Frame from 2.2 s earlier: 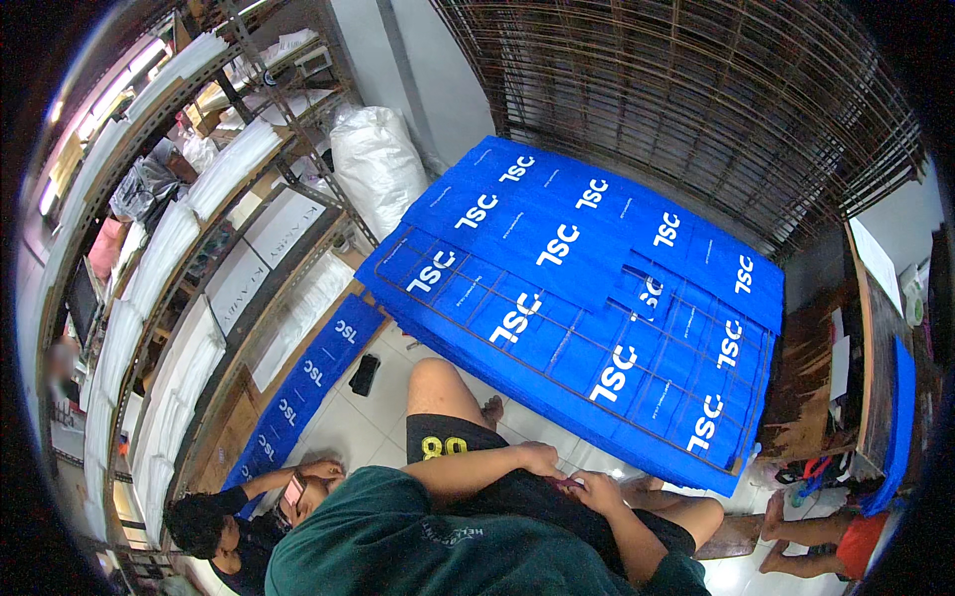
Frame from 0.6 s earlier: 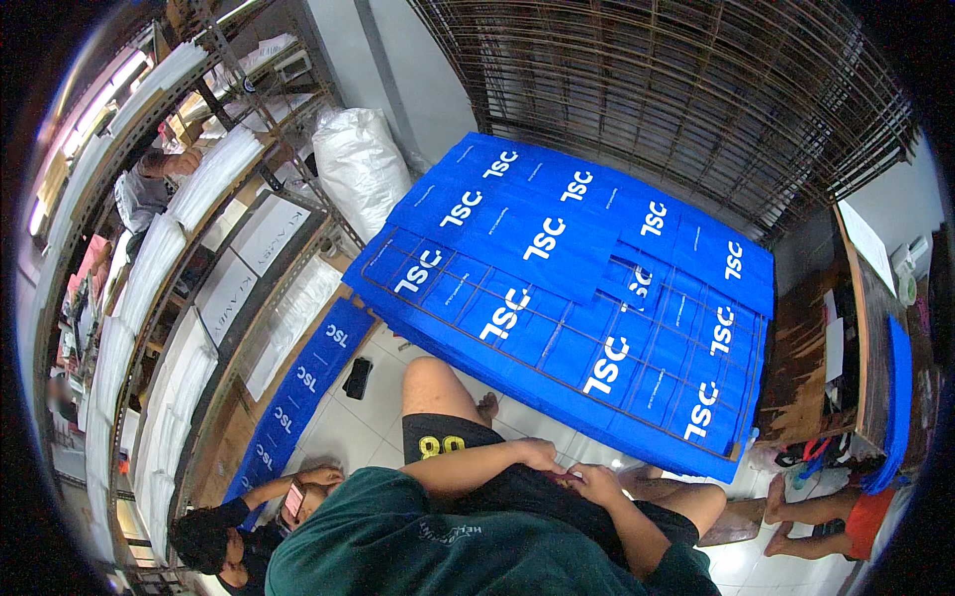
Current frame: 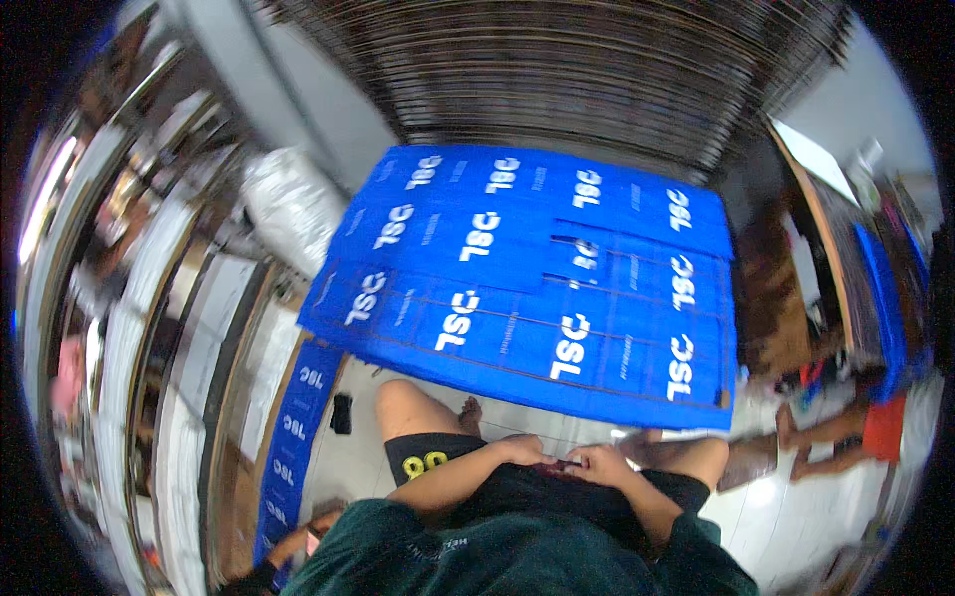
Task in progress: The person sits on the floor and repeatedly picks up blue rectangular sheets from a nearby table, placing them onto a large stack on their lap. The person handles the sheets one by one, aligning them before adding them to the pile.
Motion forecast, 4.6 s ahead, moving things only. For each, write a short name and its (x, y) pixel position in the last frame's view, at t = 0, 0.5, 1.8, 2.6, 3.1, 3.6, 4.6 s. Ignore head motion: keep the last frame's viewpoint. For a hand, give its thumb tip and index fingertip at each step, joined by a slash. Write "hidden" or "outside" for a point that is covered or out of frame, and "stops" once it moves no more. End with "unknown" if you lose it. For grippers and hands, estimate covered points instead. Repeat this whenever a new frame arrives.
blue OSL-printed fabric bag: hidden (883, 301) (725, 359) (576, 253) (571, 256) stops
left hand: (556, 464)/(532, 462) (538, 460)/(512, 461) (580, 380)/(614, 380) (510, 284)/(494, 259) (504, 281)/(489, 259) (501, 283)/(489, 263) (497, 285)/(485, 267)
right hand: (569, 474)/(570, 460) (783, 379)/(790, 376) (830, 314)/(833, 270) (664, 267)/(666, 261) (686, 272)/(691, 275) (688, 279)/(705, 285) (684, 283)/(696, 272)

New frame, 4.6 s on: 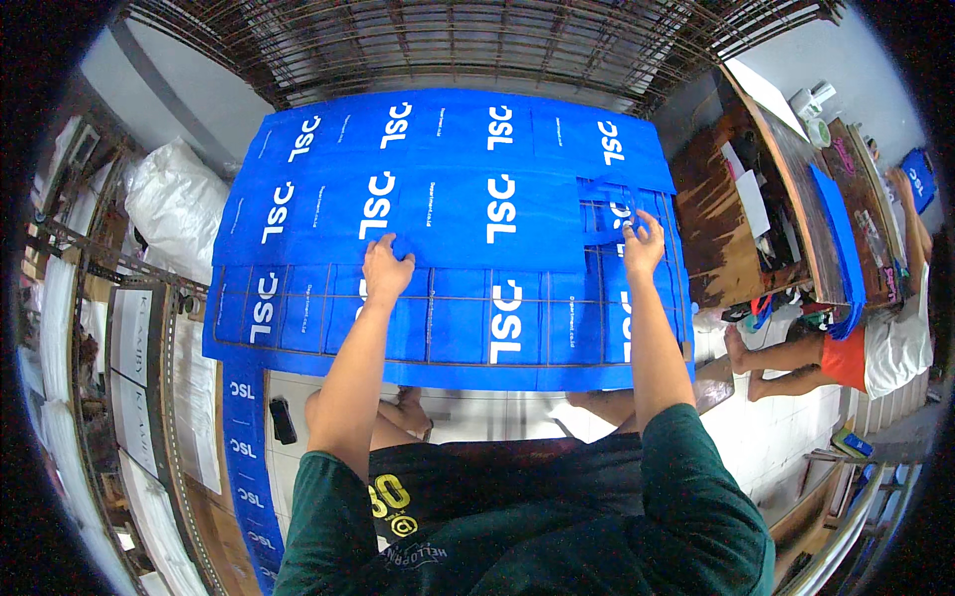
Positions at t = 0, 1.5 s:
left hand: (408, 256)/(391, 237) (408, 276)/(399, 259)
right hand: (627, 225)/(639, 213) (695, 325)/(696, 319)

